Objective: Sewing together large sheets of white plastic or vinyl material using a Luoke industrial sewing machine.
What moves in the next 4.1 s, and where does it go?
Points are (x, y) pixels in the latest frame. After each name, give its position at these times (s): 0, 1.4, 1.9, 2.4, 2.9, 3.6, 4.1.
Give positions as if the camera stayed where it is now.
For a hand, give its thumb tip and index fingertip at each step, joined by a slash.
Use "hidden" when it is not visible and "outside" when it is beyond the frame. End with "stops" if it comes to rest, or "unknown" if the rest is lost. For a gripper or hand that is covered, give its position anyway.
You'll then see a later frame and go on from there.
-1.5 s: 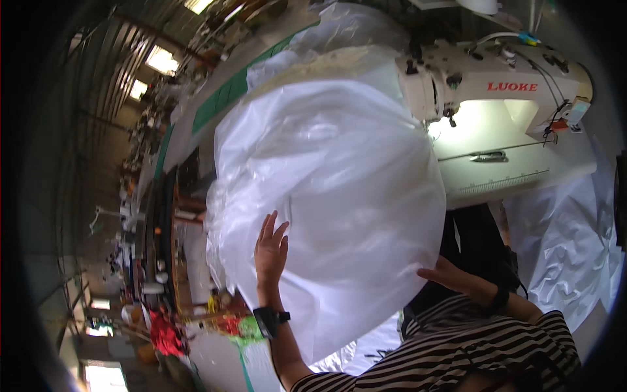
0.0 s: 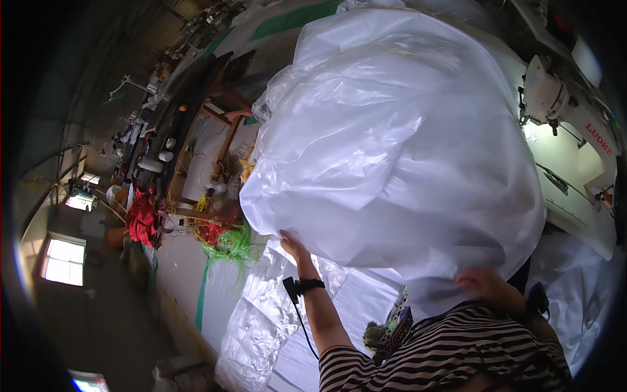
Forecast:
large white translucent plastic sheet: (387, 167) (381, 154) (419, 133) (431, 132) (446, 139) (433, 128) (444, 140)
left hand: (281, 228)/(291, 228) (212, 202)/(207, 207) (387, 150)/(383, 131) (470, 225)/(471, 221) (491, 271)/(493, 268) (468, 142)/(464, 118) (470, 211)/(469, 202)
right hand: (460, 297)/(457, 283) (448, 283)/(437, 277) (495, 249)/(502, 234) (475, 255)/(466, 253) (507, 224)/(518, 206) (502, 183)/(512, 161) (499, 254)/(511, 232)

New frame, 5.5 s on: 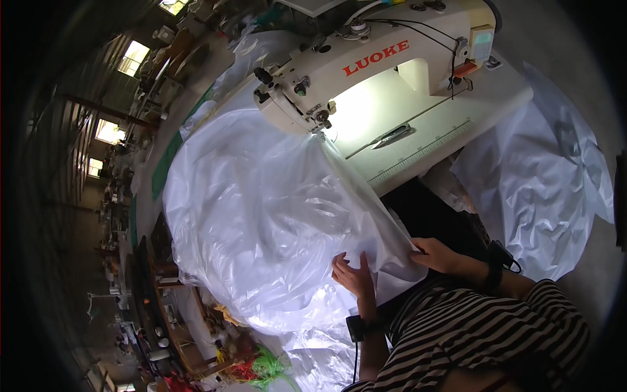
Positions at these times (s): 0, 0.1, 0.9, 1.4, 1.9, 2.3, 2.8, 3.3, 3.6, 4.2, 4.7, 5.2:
large white translucent plastic sheet: (279, 225) (278, 225) (275, 222) (275, 220) (279, 221) (281, 220) (276, 222) (268, 219) (263, 213) (275, 217) (268, 219) (254, 212)
left hand: (358, 254)/(346, 256) (359, 244)/(346, 250) (340, 240)/(322, 238) (318, 236)/(311, 240) (390, 284)/(391, 282) (412, 304)/(412, 300) (321, 295)/(328, 288) (270, 301)/(270, 292) (294, 308)/(293, 296) (392, 287)/(385, 277) (408, 299)/(414, 280) (250, 299)/(243, 298)
right hand: (411, 257)/(404, 247) (411, 257)/(405, 247) (411, 257)/(404, 247) (411, 259)/(405, 251) (420, 259)/(412, 259) (415, 241)/(407, 221) (409, 255)/(392, 231) (365, 204)/(350, 179) (363, 194)/(353, 172) (403, 237)/(395, 221) (397, 229)/(393, 206) (384, 236)/(366, 214)

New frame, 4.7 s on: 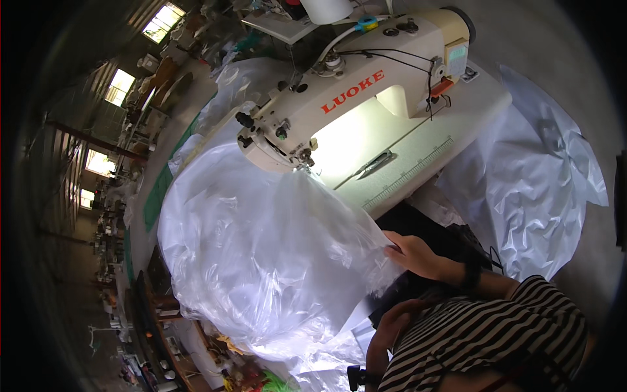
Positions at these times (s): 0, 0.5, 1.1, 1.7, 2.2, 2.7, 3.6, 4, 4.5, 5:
large white translucent plastic sheet: (263, 255) (248, 248) (227, 231) (232, 238) (229, 229) (226, 229) stops
left hand: (406, 316)/(410, 298) (252, 330)/(246, 330) (227, 278)/(217, 282) (327, 233)/(327, 218) (315, 209)/(315, 205) (321, 212)/(322, 206) (320, 193)/(316, 188) (317, 189)/(314, 184) (314, 184)/(312, 184) (312, 182)/(307, 184)
right hand: (387, 253)/(382, 232) (376, 260)/(356, 242) (337, 200)/(332, 193) (347, 209)/(340, 203) (340, 196)/(328, 191) (334, 193)/(324, 184) (329, 186)/(329, 184) (320, 180)/(331, 177) (320, 178)/(329, 175) (331, 184)/(327, 181)

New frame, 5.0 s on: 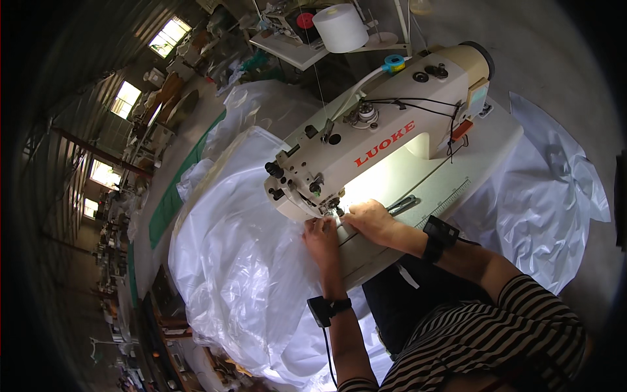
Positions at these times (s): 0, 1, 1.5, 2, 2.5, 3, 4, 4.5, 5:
large white translucent plastic sheet: (247, 262) (248, 265) (248, 266) (255, 275) (257, 276) (293, 297) (290, 316) (295, 309) (306, 313)
left hand: (332, 220)/(327, 222) (327, 215)/(316, 213) (324, 219)/(312, 213) (281, 318)/(262, 308) (250, 254)/(222, 244) (224, 319)/(212, 314) (197, 381)/(186, 381) (206, 363)/(197, 363) (263, 348)/(249, 347)
right hand: (351, 223)/(347, 220) (352, 215)/(351, 215) (349, 215)/(349, 215) (345, 318)/(342, 314) (320, 321)/(318, 319) (412, 313)/(410, 307) (374, 274)/(359, 257) (383, 313)/(380, 295) (422, 318)/(416, 316)

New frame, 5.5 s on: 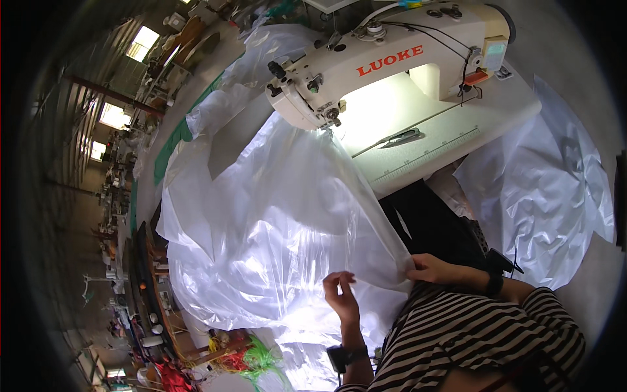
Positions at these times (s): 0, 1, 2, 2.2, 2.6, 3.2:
large white translucent plastic sheet: (284, 235) (292, 239) (273, 215) (273, 216) (285, 219) (287, 224)
left hand: (344, 275)/(339, 273) (410, 301)/(413, 290) (280, 158)/(264, 150) (278, 155)/(263, 148) (272, 154)/(260, 145) (379, 255)/(375, 254)
right hand: (406, 277)/(396, 270) (403, 251)/(400, 226) (347, 177)/(347, 157) (362, 218)/(366, 201) (410, 258)/(410, 254) (414, 264)/(406, 255)

